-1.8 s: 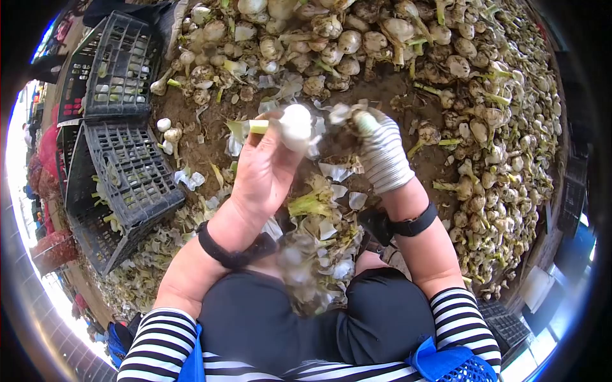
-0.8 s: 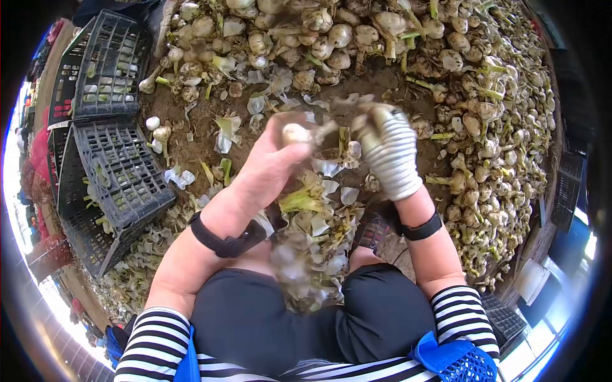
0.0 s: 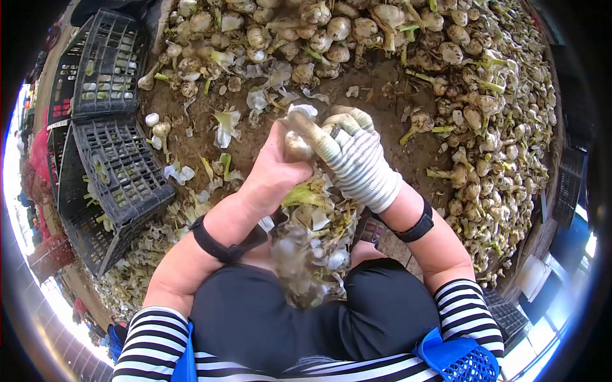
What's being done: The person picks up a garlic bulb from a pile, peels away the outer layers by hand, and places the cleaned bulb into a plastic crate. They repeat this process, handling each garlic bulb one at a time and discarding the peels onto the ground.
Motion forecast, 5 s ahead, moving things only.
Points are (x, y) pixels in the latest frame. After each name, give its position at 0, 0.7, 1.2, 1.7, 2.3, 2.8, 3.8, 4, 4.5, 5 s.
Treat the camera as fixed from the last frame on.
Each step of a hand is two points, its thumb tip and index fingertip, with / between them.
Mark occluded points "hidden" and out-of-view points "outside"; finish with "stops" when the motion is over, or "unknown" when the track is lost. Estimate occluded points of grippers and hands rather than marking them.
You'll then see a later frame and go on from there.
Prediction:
small garlic bulb with stem: (297, 144) (310, 132) (312, 129) (328, 132) (327, 119) (315, 132) (294, 138) (299, 137) (306, 148) (312, 125)
left hand: (307, 171)/(308, 116) (325, 146)/(307, 113) (320, 145)/(312, 105) (322, 155)/(311, 113) (295, 133)/(302, 101) (318, 154)/(310, 107) (298, 165)/(289, 109) (299, 164)/(293, 112) (309, 161)/(301, 121) (286, 123)/(315, 129)
right hand: (319, 154)/(297, 115) (331, 115)/(318, 106) (350, 113)/(341, 109) (334, 140)/(335, 135) (342, 115)/(344, 128) (314, 128)/(313, 120) (310, 134)/(312, 130) (327, 114)/(326, 111) (317, 137)/(309, 129) (333, 111)/(318, 103)

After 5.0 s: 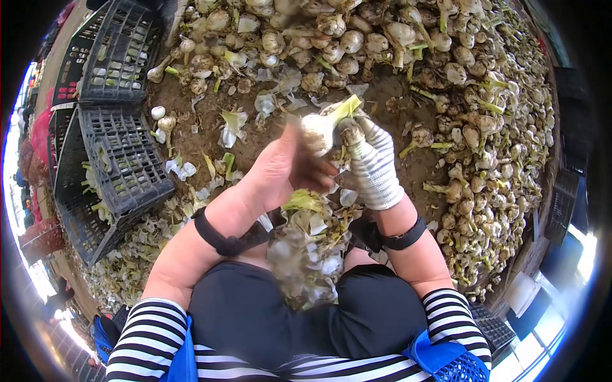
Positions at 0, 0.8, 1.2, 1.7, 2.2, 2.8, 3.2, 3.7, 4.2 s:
small garlic bulb with stem: (318, 133) (328, 140) (322, 128) (306, 116) (25, 132) hidden hidden hidden hidden
large garlic bulb with stem: (422, 137) (422, 137) (422, 137) (422, 137) (422, 137) (422, 137) (422, 137) (214, 172) (293, 110)
left hand: (301, 130)/(326, 137) (316, 154)/(315, 137) (285, 121)/(301, 115) (279, 116)/(288, 113) (73, 132)/(110, 68) (340, 172)/(330, 133) (281, 121)/(256, 97) (221, 179)/(204, 161) (292, 110)/(287, 85)
right hand: (345, 121)/(330, 113) (347, 121)/(351, 116) (350, 132)/(334, 119) (329, 133)/(344, 109) (382, 141)/(386, 128) (359, 129)/(360, 128) (371, 130)/(377, 114) (313, 260)/(304, 240) (311, 134)/(316, 109)

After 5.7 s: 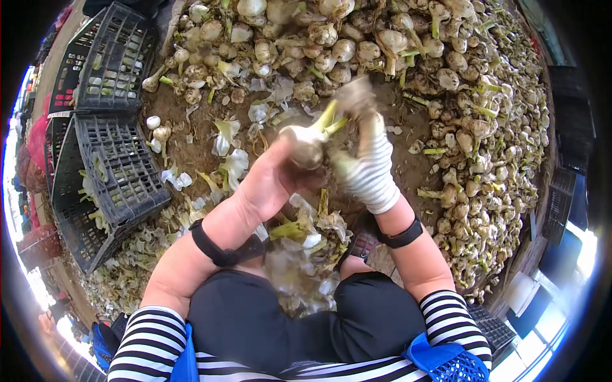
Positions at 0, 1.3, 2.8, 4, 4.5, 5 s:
large garlic bulb with stem: (306, 146) (310, 152) (291, 141) (312, 168) (309, 158) (299, 153)
left hand: (292, 136)/(313, 136) (301, 160)/(304, 117) (306, 166)/(290, 111) (315, 181)/(335, 187) (326, 186)/(305, 123) (316, 179)/(298, 129)
right hand: (338, 142)/(344, 90) (336, 138)/(342, 110) (321, 144)/(322, 132) (336, 150)/(321, 143) (350, 133)/(370, 87) (328, 160)/(320, 113)

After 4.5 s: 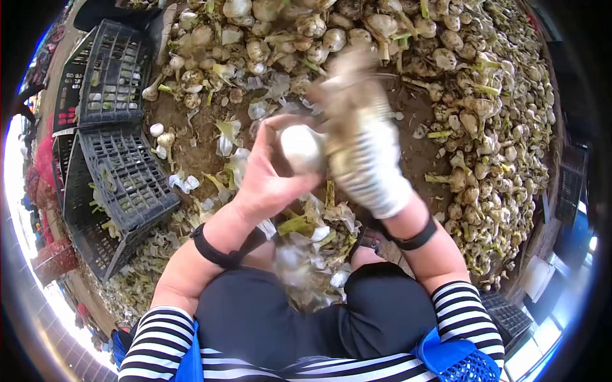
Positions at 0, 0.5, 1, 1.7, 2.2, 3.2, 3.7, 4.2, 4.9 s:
large garlic bulb with stem: (300, 150) (292, 146) (290, 135) (279, 124) (269, 123) (236, 139) (253, 132) (263, 130) (280, 127)
left hand: (319, 176)/(294, 115) (310, 170)/(289, 122) (280, 131)/(293, 123) (284, 133)/(282, 102) (292, 154)/(262, 97) (224, 165)/(238, 98) (266, 162)/(240, 105) (267, 157)/(245, 105) (273, 133)/(271, 95)
right hand: (341, 121)/(353, 71) (323, 151)/(307, 103) (316, 132)/(309, 94) (304, 130)/(301, 125) (290, 133)/(292, 101) (357, 77)/(347, 70) (292, 131)/(298, 124) (298, 125)/(304, 126) (294, 120)/(293, 96)

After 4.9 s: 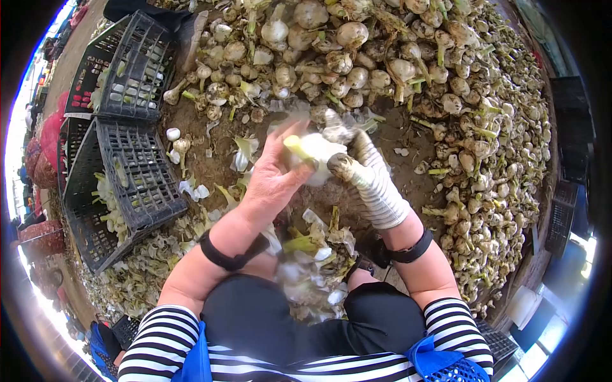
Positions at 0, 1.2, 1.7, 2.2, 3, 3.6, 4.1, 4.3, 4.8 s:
large garlic bulb with stem: (317, 158) (138, 66) hidden hidden hidden hidden hidden hidden hidden
garlic bulb with thick stem: (381, 81) (381, 81) (407, 66) (328, 176) (318, 173) (315, 163) (318, 175) (314, 169) (319, 157)
left hand: (311, 162)/(310, 128) (111, 78)/(133, 58) (279, 114)/(287, 107) (336, 204)/(322, 150) (325, 200)/(315, 148) (325, 177)/(310, 150) (326, 194)/(317, 158) (316, 171)/(312, 156) (314, 158)/(314, 139)
right hand: (332, 155)/(329, 132) (350, 154)/(359, 160) (408, 91)/(414, 91) (366, 143)/(377, 118) (334, 185)/(333, 141) (343, 169)/(345, 128) (334, 179)/(323, 142) (334, 175)/(325, 139) (348, 148)/(336, 138)

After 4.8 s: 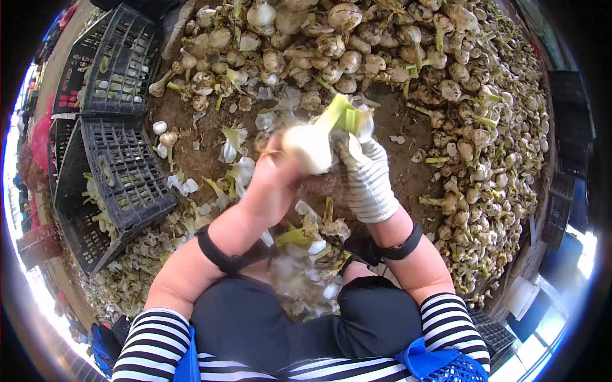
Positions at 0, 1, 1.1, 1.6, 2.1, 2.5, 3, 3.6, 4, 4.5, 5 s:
garlic bulb with thick stem: (308, 147) (325, 151) (302, 132) (289, 121) (304, 127) (305, 127) (54, 57) hidden hidden hidden hidden
tan garlic bulb with stem: hidden hidden hidden hidden hidden hidden hidden (326, 157) (312, 167) (322, 173) (331, 162)
left hand: (303, 148)/(303, 127) (295, 154)/(296, 139) (271, 134)/(276, 122) (264, 123)/(273, 117) (277, 135)/(275, 130) (270, 128)/(268, 123) (174, 54)/(186, 51) (341, 179)/(331, 132) (329, 191)/(317, 145) (329, 190)/(323, 153) (349, 171)/(329, 145)
right hand: (341, 136)/(328, 125) (352, 151)/(357, 133) (349, 149)/(362, 125) (360, 116)/(370, 86) (314, 138)/(321, 110) (318, 126)/(316, 128) (385, 82)/(394, 65) (369, 136)/(374, 95) (358, 161)/(365, 116) (338, 179)/(326, 139) (362, 139)/(342, 137)

